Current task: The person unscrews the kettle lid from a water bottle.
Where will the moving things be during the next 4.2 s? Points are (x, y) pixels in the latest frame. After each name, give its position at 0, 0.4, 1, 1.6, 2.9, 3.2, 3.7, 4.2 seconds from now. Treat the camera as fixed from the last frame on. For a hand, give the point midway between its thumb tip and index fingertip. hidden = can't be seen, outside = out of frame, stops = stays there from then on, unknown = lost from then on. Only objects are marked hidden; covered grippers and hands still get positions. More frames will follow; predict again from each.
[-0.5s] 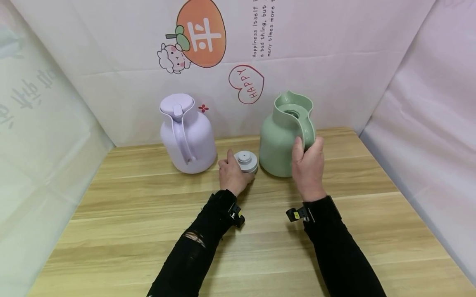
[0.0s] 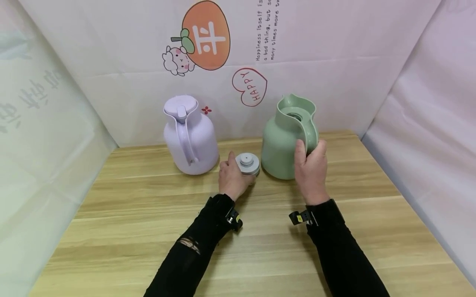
purple kettle: (191, 141) (191, 141) (191, 141) (191, 141) (190, 141) (190, 141) (191, 145) (193, 151)
purple kettle lid: (181, 106) (181, 106) (181, 106) (181, 106) (181, 106) (181, 106) (181, 110) (183, 115)
left hand: (247, 164) (243, 162) (200, 144) (172, 141) (169, 131) (169, 132) (171, 136) (171, 139)
right hand: (309, 141) (309, 137) (248, 137) (196, 142) (185, 143) (185, 144) (189, 148) (193, 155)

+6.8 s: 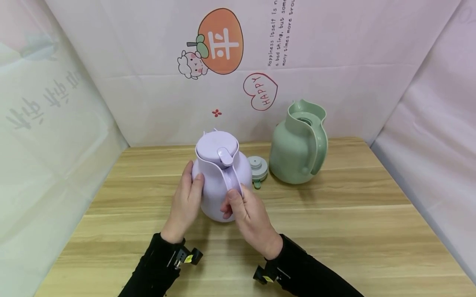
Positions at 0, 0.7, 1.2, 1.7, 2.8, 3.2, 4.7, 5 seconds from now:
left hand: (199, 166) (200, 167) (192, 153) (225, 138) (234, 147) (234, 147) (236, 155) (237, 155)

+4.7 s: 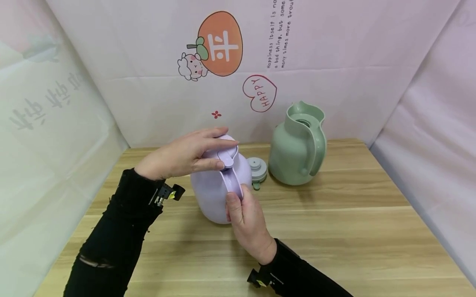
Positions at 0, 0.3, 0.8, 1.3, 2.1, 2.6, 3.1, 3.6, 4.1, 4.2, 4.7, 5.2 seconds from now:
left hand: (235, 156) (236, 156) (236, 155) (237, 155) (240, 150) (235, 146) (235, 150) (235, 148) (235, 147) (236, 146) (235, 143) (235, 148)

